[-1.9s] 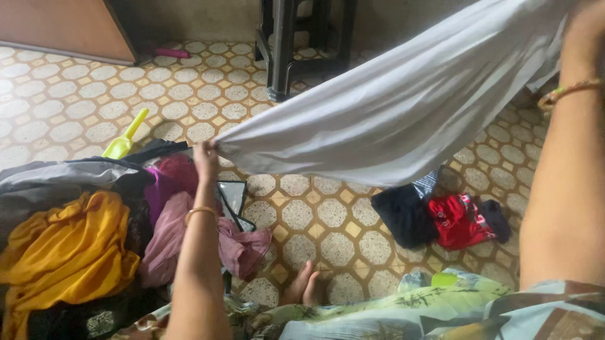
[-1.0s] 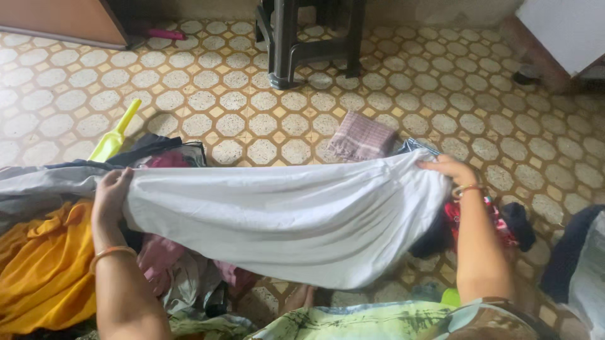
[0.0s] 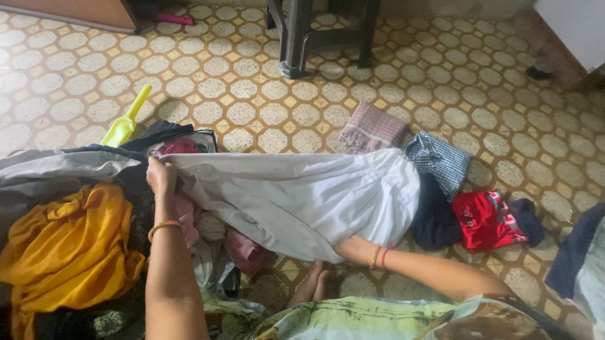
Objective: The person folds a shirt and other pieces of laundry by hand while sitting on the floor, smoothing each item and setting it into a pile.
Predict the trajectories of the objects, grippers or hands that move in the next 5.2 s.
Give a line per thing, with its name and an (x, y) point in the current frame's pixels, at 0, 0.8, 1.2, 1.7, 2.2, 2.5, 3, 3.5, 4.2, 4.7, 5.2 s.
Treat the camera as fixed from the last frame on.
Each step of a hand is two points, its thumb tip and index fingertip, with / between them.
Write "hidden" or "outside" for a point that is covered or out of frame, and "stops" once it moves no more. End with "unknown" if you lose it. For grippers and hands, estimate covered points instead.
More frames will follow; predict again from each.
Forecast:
white garment: (298, 200) (296, 188) (293, 188) (307, 187) (307, 186) (308, 185) (306, 187) (307, 187) (341, 185) (341, 188) (353, 183)
left hand: (167, 160)/(159, 161) (172, 160)/(166, 159) (173, 160)/(168, 161) (216, 152)/(222, 151) (227, 176)/(226, 174) (217, 171)/(214, 166) (193, 169)/(181, 159) (191, 167)/(183, 165) (333, 160)/(325, 142) (320, 175)/(313, 167) (307, 187)/(294, 179)
right hand: (346, 260)/(343, 252) (345, 172)/(349, 166) (335, 186)/(338, 185) (334, 214)/(329, 196) (334, 215)/(329, 195) (336, 215)/(330, 196) (335, 215)/(329, 197) (334, 216)/(329, 196) (362, 165)/(340, 174) (344, 163)/(347, 157) (404, 163)/(409, 157)

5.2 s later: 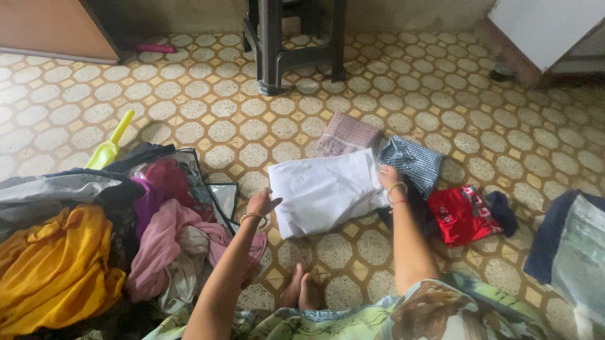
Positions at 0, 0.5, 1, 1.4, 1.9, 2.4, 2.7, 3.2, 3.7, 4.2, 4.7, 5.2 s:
white garment: (327, 192) (326, 193) (301, 201) (300, 199) (275, 200) (272, 206) (270, 205) (274, 207) (260, 160) (296, 192) (299, 195) (300, 195)
left hand: (282, 200)/(270, 192) (286, 211)/(273, 210) (284, 206)/(267, 188) (336, 217)/(326, 204) (243, 176)/(253, 188) (258, 195)/(252, 195) (252, 206)/(233, 200) (261, 201)/(254, 207) (286, 164)/(276, 163) (316, 231)/(314, 224) (278, 208)/(258, 212) (295, 215)/(288, 217)
right hand: (374, 169)/(379, 163) (369, 180)/(391, 176) (346, 189)/(368, 181) (350, 178)/(356, 182) (265, 194)/(273, 179) (271, 206)/(275, 190) (265, 231)/(265, 210) (277, 215)/(277, 205) (341, 173)/(322, 179) (349, 183)/(341, 195) (338, 186)/(335, 191) (315, 193)/(312, 205)

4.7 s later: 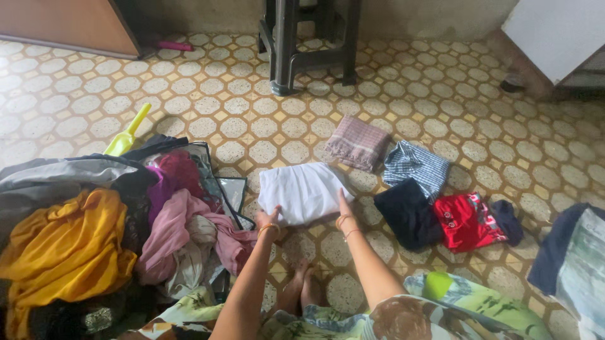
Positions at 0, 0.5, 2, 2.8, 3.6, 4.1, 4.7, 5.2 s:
white garment: (302, 193) (303, 192) (287, 138) stops
grey patterned shirt: (55, 179) (55, 179) (55, 179) (55, 179) (55, 179) outside (112, 230) (202, 181)
left hand: (281, 204)/(261, 206) (298, 210)/(290, 213) (282, 217)/(276, 200) (235, 187)/(224, 179) (143, 197)/(113, 190) (106, 158)/(106, 151) (375, 201)/(394, 185) (262, 154)/(235, 105)
right hand: (341, 184)/(338, 189) (317, 190)/(314, 202) (306, 173)/(318, 161) (293, 200)/(300, 193) (284, 187)/(289, 172) (276, 182)/(279, 168) (255, 167)/(246, 161) (366, 112)/(355, 106)

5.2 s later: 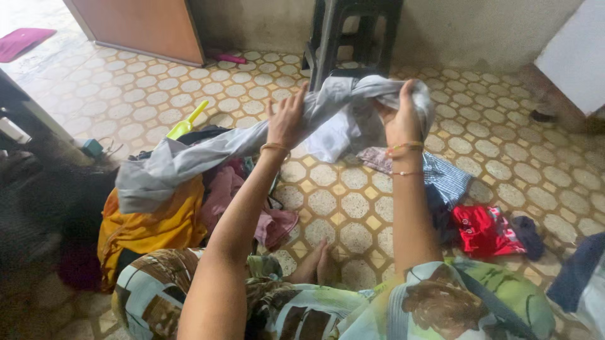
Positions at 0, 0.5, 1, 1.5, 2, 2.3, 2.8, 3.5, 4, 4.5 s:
grey patterned shirt: (274, 130) (327, 122) (311, 120) (338, 151) (355, 159) (343, 154) (299, 152) (376, 120) (351, 157) (347, 166)
left hand: (316, 125)/(304, 83) (259, 91)/(258, 78) (309, 99)/(313, 84) (321, 114)/(322, 99) (349, 109)/(353, 84) (325, 70)/(324, 66) (264, 41)/(260, 48) (227, 31)/(245, 53) (264, 62)/(250, 80) (326, 107)/(317, 93)
right hand: (407, 80)/(399, 80) (433, 89)/(433, 93) (371, 98)/(372, 91) (391, 79)/(386, 94) (398, 72)/(387, 74) (382, 74)/(396, 55) (336, 141)/(340, 141) (533, 41)/(533, 48) (459, 70)/(468, 78) (408, 73)/(400, 79)

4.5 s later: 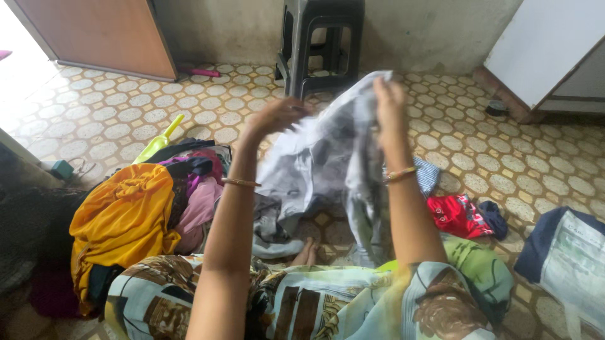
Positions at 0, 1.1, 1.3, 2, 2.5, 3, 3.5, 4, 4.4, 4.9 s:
grey patterned shirt: (331, 165) (294, 175) (298, 142) (326, 140) (317, 155) (320, 157) (316, 158) (314, 153) (316, 152) (328, 149)
left hand: (308, 114)/(298, 102) (270, 78)/(283, 60) (236, 50)/(238, 40) (231, 56)/(236, 54) (239, 86)/(237, 86) (236, 76)/(234, 67) (240, 107)/(243, 99) (237, 96)/(234, 88) (228, 80)/(216, 75) (284, 96)/(288, 90)
right hand: (377, 81)/(371, 86) (313, 138)/(313, 143) (398, 77)/(390, 76) (426, 75)/(425, 78) (412, 81)/(419, 83) (416, 87)/(421, 82) (402, 99)/(397, 87) (405, 90)/(409, 86) (410, 81)/(419, 83) (390, 81)/(391, 86)

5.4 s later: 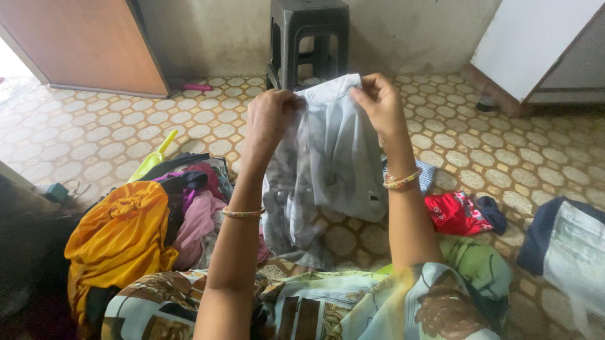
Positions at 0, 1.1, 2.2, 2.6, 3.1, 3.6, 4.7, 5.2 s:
grey patterned shirt: (323, 161) (320, 178) (322, 182) (321, 184) (319, 183) (309, 185) (302, 184) (313, 173)
left hand: (296, 104)/(301, 99) (318, 99)/(318, 97) (313, 103)/(315, 87) (320, 106)/(324, 94) (316, 102)/(308, 92) (295, 104)/(301, 103) (278, 119)/(292, 110) (303, 109)/(305, 135)
right hand: (353, 91)/(354, 86) (329, 98)/(332, 90) (320, 107)/(328, 97) (324, 104)/(327, 95) (322, 103)/(325, 97) (311, 114)/(305, 102) (322, 148)/(314, 135) (357, 100)/(353, 91)

